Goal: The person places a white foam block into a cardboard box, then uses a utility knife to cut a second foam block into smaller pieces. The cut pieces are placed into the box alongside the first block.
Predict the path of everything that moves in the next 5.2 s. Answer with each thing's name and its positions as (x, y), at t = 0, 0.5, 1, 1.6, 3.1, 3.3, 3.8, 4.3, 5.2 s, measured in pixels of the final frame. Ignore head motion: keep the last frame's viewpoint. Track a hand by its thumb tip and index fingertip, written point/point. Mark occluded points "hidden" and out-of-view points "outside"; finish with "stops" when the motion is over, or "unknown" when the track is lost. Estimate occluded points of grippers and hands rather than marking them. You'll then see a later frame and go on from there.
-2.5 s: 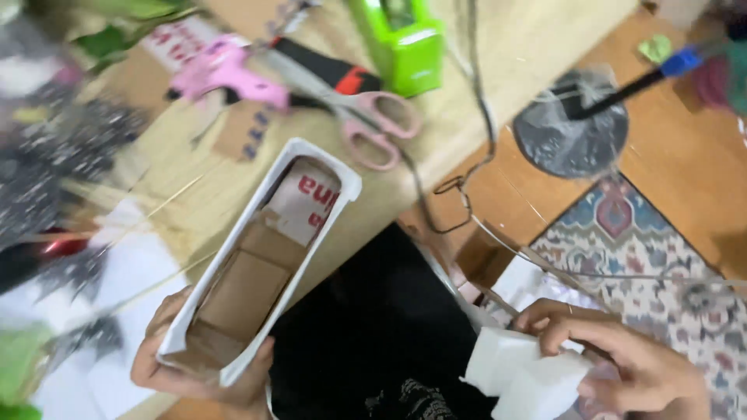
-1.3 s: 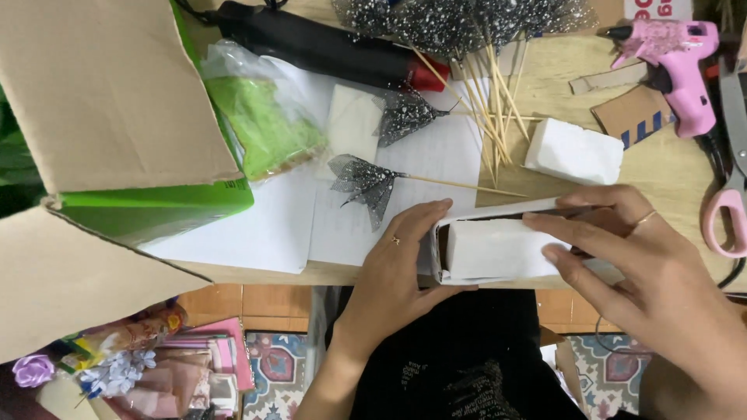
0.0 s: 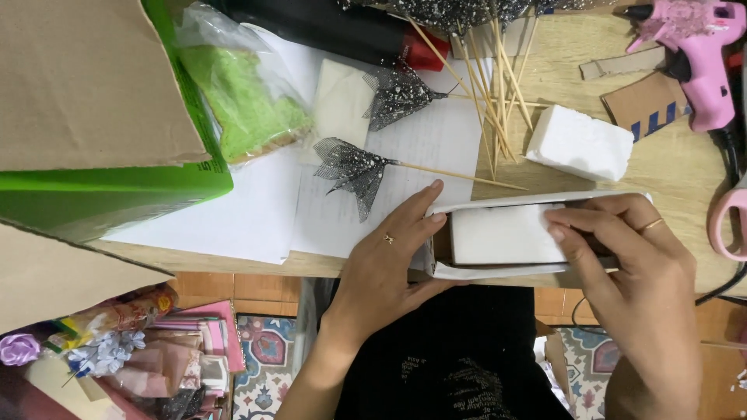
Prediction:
white foam block: (508, 234) (502, 234) (501, 245) (499, 248) (544, 219) (549, 224) (547, 227) (553, 224) (511, 233)
left hand: (463, 280)/(447, 213) (465, 281)/(445, 217) (448, 283)/(436, 231) (447, 280)/(440, 242) (472, 253)/(482, 260) (467, 255)/(483, 266) (475, 261)/(488, 269) (502, 272)/(490, 233) (495, 284)/(458, 205)
right hand: (558, 233)/(551, 216) (535, 262)/(543, 225) (472, 308)/(468, 267) (471, 278)/(451, 265) (579, 248)/(546, 214) (564, 256)/(549, 220) (544, 247)/(531, 222) (579, 259)/(586, 212) (534, 246)/(535, 214)

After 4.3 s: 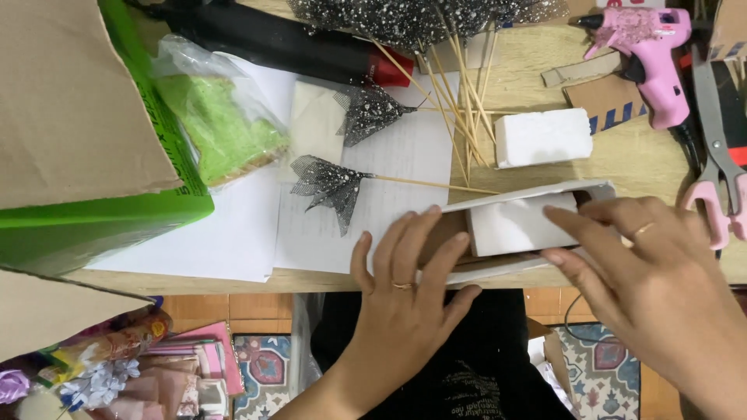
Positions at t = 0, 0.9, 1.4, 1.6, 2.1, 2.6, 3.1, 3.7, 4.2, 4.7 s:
white-covered cardboard box: (514, 233) (515, 232) (509, 233) (515, 233) (518, 236) (518, 236) (486, 273) (480, 274) (479, 275) (484, 271)
white foam block: (524, 225) (486, 237) (461, 247) (461, 245) (462, 246) (461, 241) (425, 268) (425, 268) (425, 268) (425, 256)
white foam block: (543, 138) (543, 138) (543, 138) (543, 138) (543, 138) (543, 138) (543, 138) (529, 270) (526, 268) (526, 264)
left hand: (476, 275)/(458, 239) (469, 287)/(428, 213) (462, 287)/(425, 216) (466, 285)/(424, 215) (465, 287)/(427, 218) (463, 284)/(425, 217) (431, 311)/(403, 243) (427, 313)/(395, 241) (430, 310)/(392, 235) (500, 323)/(484, 280)
right hand: (548, 258)/(551, 212) (505, 248)/(504, 216) (465, 273)/(474, 226) (495, 275)/(491, 230) (464, 294)/(478, 261) (428, 317)/(428, 277) (577, 178)/(579, 113) (549, 309)/(542, 242) (550, 304)/(534, 241) (575, 312)/(563, 262)

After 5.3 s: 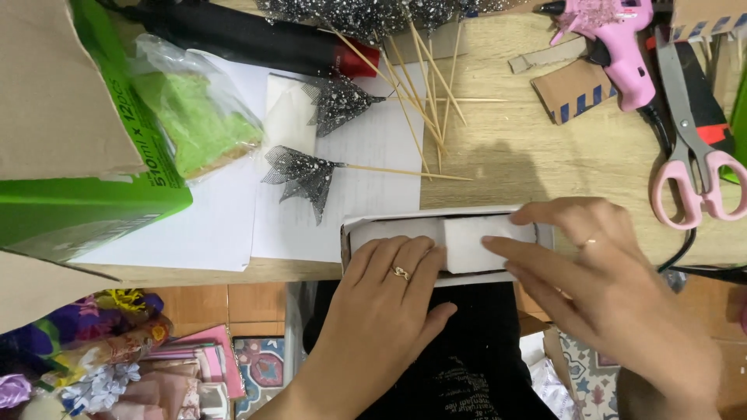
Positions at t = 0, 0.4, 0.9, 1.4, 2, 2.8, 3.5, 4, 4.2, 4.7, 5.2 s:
white-covered cardboard box: (447, 247) (443, 248) (431, 235) (385, 200) (366, 206) stops
white foam block: (397, 239) (394, 238) (385, 230) (347, 209) (332, 216) stops
white foam block: (490, 243) (479, 249) (555, 201) (536, 167) (536, 167) (547, 204) stops
red and black utility knife: (703, 103) (703, 103) (703, 103) (703, 103) (686, 96) (716, 213) (606, 283) (621, 278) (606, 268) (581, 269) (580, 270)
left hand: (452, 300)/(442, 253) (417, 277)/(432, 263) (401, 268)/(421, 258) (379, 239)/(381, 236) (586, 270)/(603, 228) (549, 233)/(566, 163) (564, 228)/(565, 166) (560, 221)/(564, 167) stops
right hand: (514, 275)/(489, 239) (495, 271)/(449, 254) (603, 216)/(606, 154) (615, 165)/(614, 157) (688, 126)/(697, 99) (704, 284)/(699, 248) (603, 310)/(593, 275) (610, 297)/(617, 303) (595, 300)/(620, 276) (573, 306)/(588, 268) (570, 306)/(592, 268)

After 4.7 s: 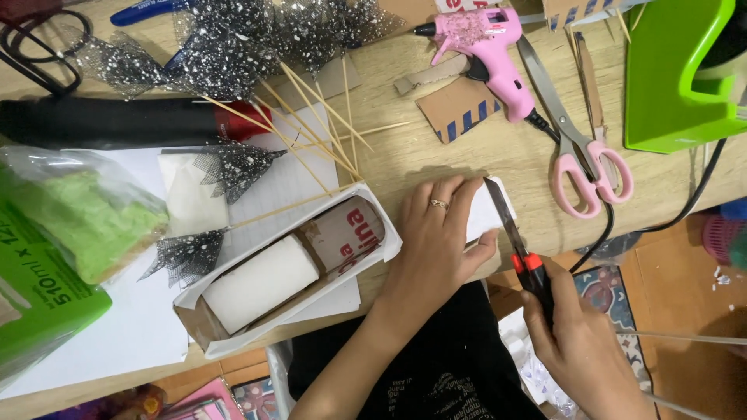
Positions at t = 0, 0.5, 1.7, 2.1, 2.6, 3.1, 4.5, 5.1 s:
white foam block: (476, 211) (475, 210) (478, 210) (477, 205) (486, 211) (485, 212) (491, 241) (282, 302)
red and black utility knife: (526, 264) (525, 263) (519, 259) (521, 256) (538, 275) (516, 240) (572, 174) (460, 195)
left hand: (492, 228)/(482, 178) (490, 228)/(478, 178) (487, 230)/(478, 181) (490, 221)/(475, 175) (498, 228)/(479, 186) (502, 225)/(478, 187) (510, 277)/(487, 201) (319, 328)/(126, 341)
right hand: (526, 303)/(533, 260) (524, 302)/(537, 258) (515, 295)/(526, 265) (518, 293)/(529, 262) (537, 314)/(549, 282) (517, 279)/(526, 250) (551, 197)/(565, 196) (466, 224)/(476, 185)

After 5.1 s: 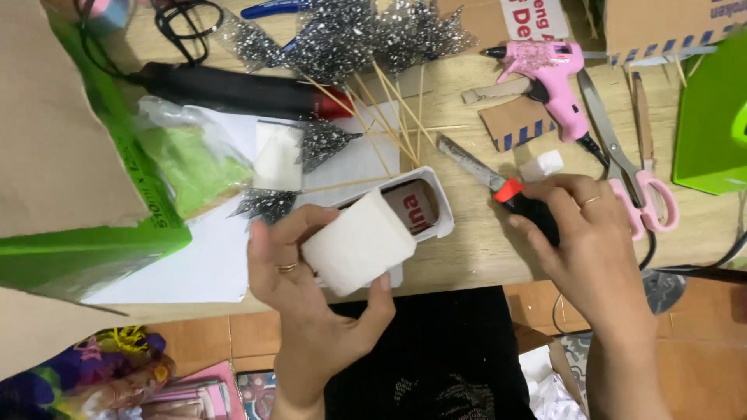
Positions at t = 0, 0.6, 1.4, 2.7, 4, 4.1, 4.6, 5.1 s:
white-covered cardboard box: (373, 228) (347, 232) (360, 227) (359, 230) (370, 237) (373, 237) stops
white foam block: (322, 242) (323, 239) (332, 237) (331, 240) (339, 252) (343, 255) stops
white foam block: (358, 243) (401, 218) (393, 211) (400, 214) (398, 220) (401, 225) (407, 227) (405, 239)
left hand: (381, 275)/(261, 227) (379, 286)/(341, 243) (369, 262)/(359, 233) (350, 265)/(363, 253) (367, 275)/(374, 261) (367, 278)/(375, 264) (362, 274)/(373, 259) (363, 279)/(373, 266)
right hand: (513, 222)/(527, 188) (420, 248)/(396, 196) (408, 264)/(406, 219) (424, 238)/(415, 227) (417, 254)/(401, 251) (416, 265)/(408, 264) (450, 241)/(387, 238) (433, 258)/(396, 255)

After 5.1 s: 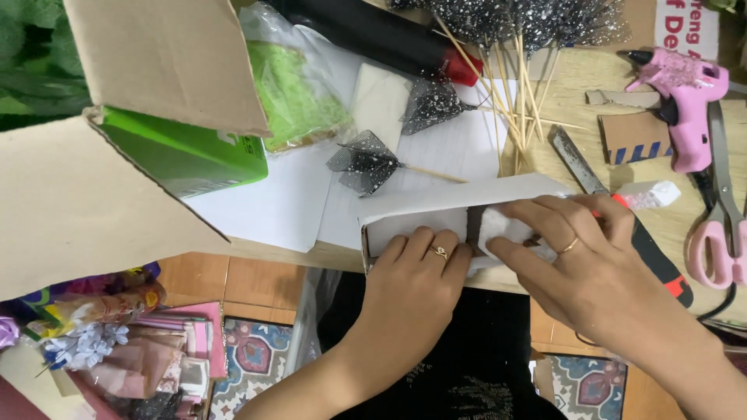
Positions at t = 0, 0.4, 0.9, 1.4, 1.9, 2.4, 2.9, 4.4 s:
white foam block: (417, 231) (416, 232) (415, 222) (415, 212) (418, 223) (420, 228) (420, 237) (416, 231)
white foam block: (509, 231) (500, 225) (498, 215) (495, 206) (499, 222) (502, 227) (516, 235) (499, 220)
left hand: (451, 262)/(463, 250) (453, 259)/(462, 251) (451, 255)/(462, 246) (447, 242)/(461, 237) (457, 251)/(465, 249) (461, 256)/(466, 252) stops
right hand: (530, 258)/(500, 246) (514, 245)/(482, 233) (513, 238)/(480, 212) (558, 209)/(508, 185) (563, 233)/(511, 200) (559, 244)/(511, 205) (547, 248)/(538, 225) (506, 240)/(508, 187)

